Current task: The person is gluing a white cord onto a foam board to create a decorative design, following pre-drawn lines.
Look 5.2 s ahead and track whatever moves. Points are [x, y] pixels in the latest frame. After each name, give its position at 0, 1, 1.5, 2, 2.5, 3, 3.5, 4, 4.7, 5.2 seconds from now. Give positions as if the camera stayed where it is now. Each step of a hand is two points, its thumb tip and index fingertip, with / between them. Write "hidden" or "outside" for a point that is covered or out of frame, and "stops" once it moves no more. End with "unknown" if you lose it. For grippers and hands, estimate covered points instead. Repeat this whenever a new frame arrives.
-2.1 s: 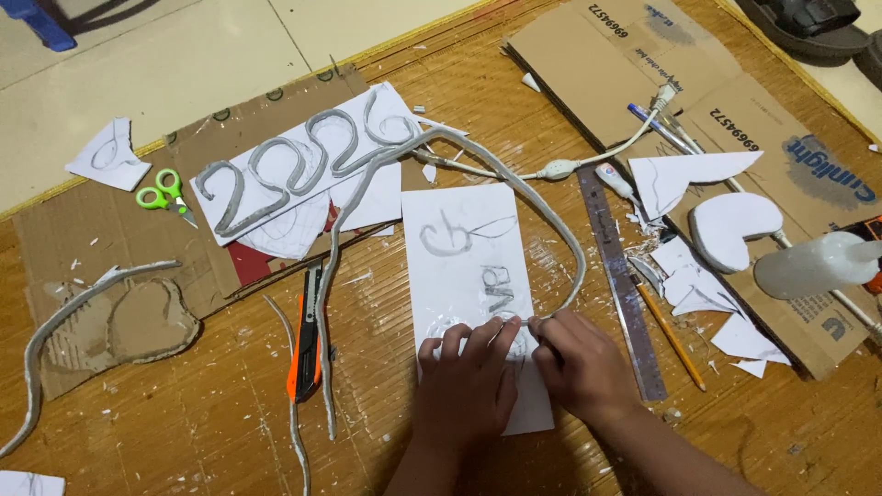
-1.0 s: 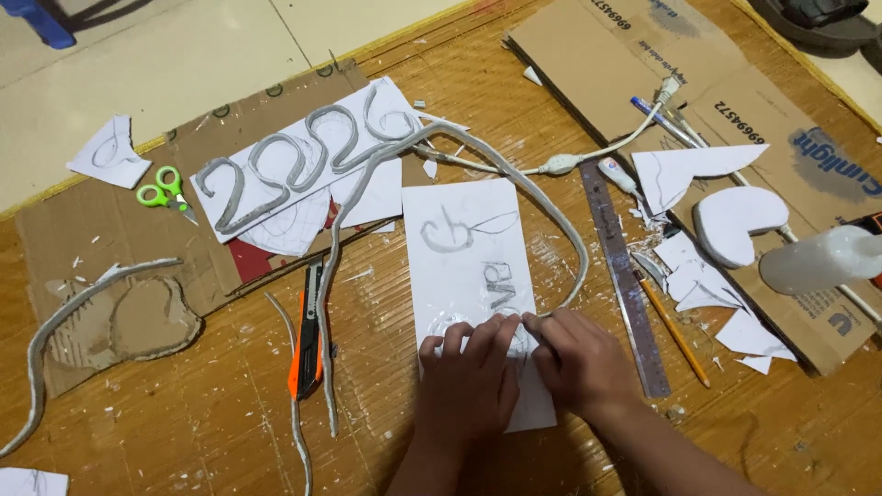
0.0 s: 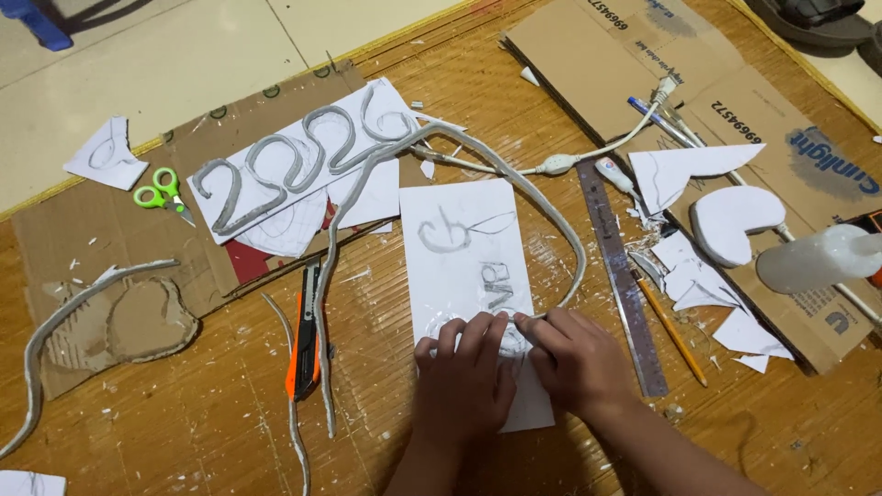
left hand: [509, 368]/[500, 318] [510, 366]/[494, 318] [517, 370]/[508, 317] [515, 369]/[516, 319] [515, 368]/[512, 317] [515, 366]/[514, 317] [527, 375]/[514, 320] [525, 371]/[515, 319] stops
right hand: [538, 345]/[525, 323] [553, 341]/[537, 323] [551, 341]/[543, 322] [551, 341]/[541, 324] [549, 341]/[539, 323] [550, 339]/[543, 335] [550, 335]/[545, 336] [550, 339]/[540, 319] [551, 336]/[542, 327] [546, 340]/[539, 328]

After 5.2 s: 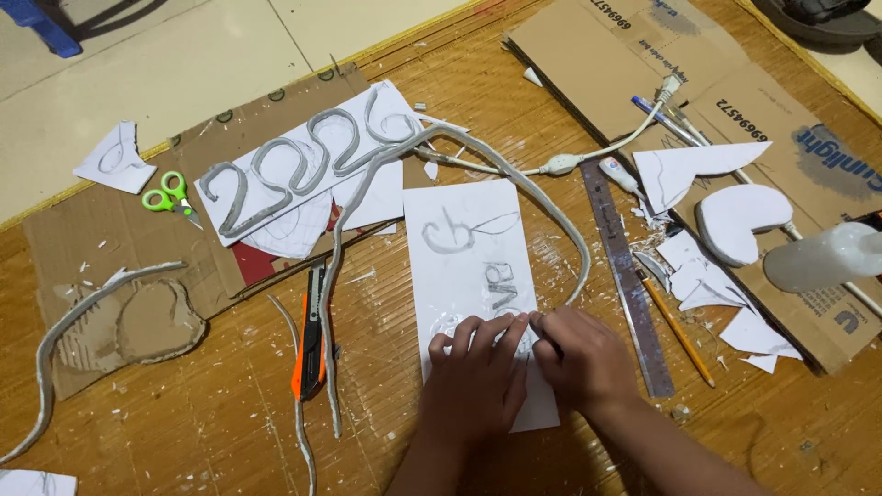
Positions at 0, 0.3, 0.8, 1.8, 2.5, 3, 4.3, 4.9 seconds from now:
left hand: [522, 371]/[519, 317] [522, 368]/[516, 316] [520, 370]/[519, 317] [521, 370]/[518, 316] [516, 368]/[511, 314] [506, 363]/[489, 322] [516, 364]/[509, 314] [518, 364]/[512, 314]
right hand: [548, 338]/[541, 327] [549, 334]/[546, 330] [551, 337]/[548, 328] [542, 342]/[531, 318] [541, 342]/[525, 317] [533, 339]/[519, 317] [543, 335]/[538, 329] [533, 303]/[563, 368]

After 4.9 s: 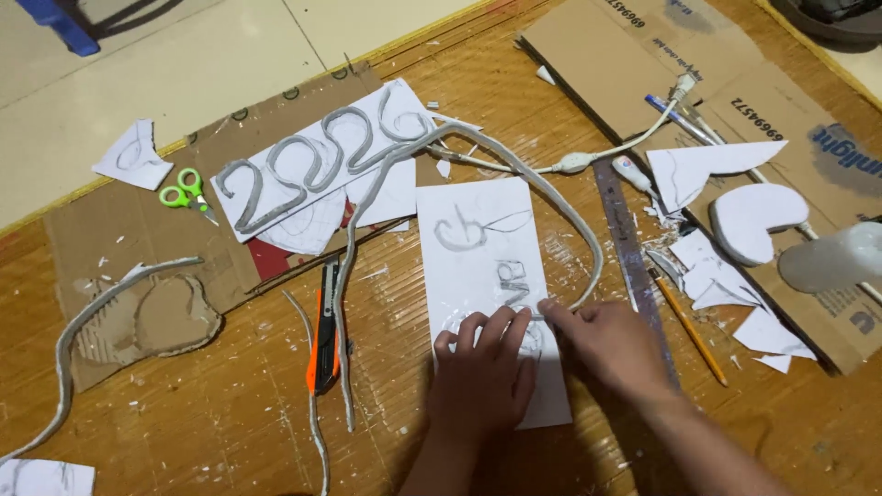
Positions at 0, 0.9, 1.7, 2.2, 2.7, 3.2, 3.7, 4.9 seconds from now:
right hand: [543, 305]/[573, 370] [543, 310]/[563, 358] stops

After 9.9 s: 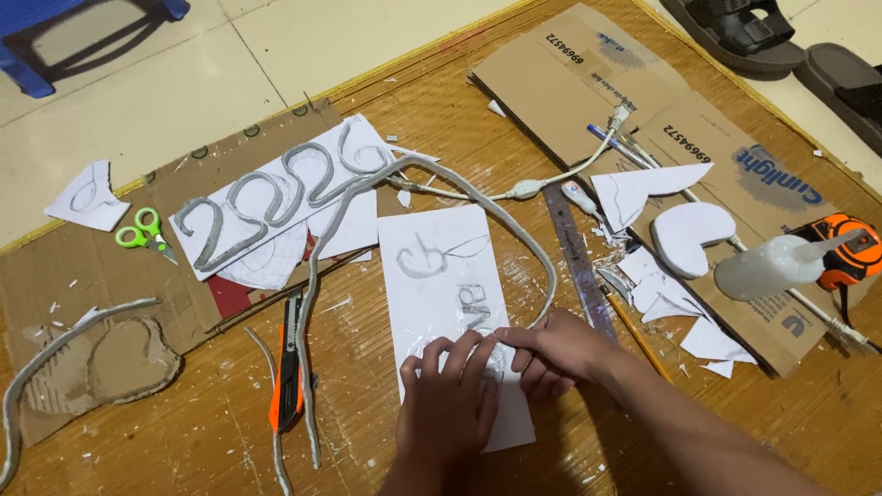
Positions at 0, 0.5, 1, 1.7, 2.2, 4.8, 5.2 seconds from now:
left hand: [491, 389]/[488, 337] [488, 389]/[485, 338] [492, 391]/[485, 340] [491, 391]/[484, 339] [495, 392]/[488, 341] [113, 134]/[128, 134] [171, 209]/[177, 198]

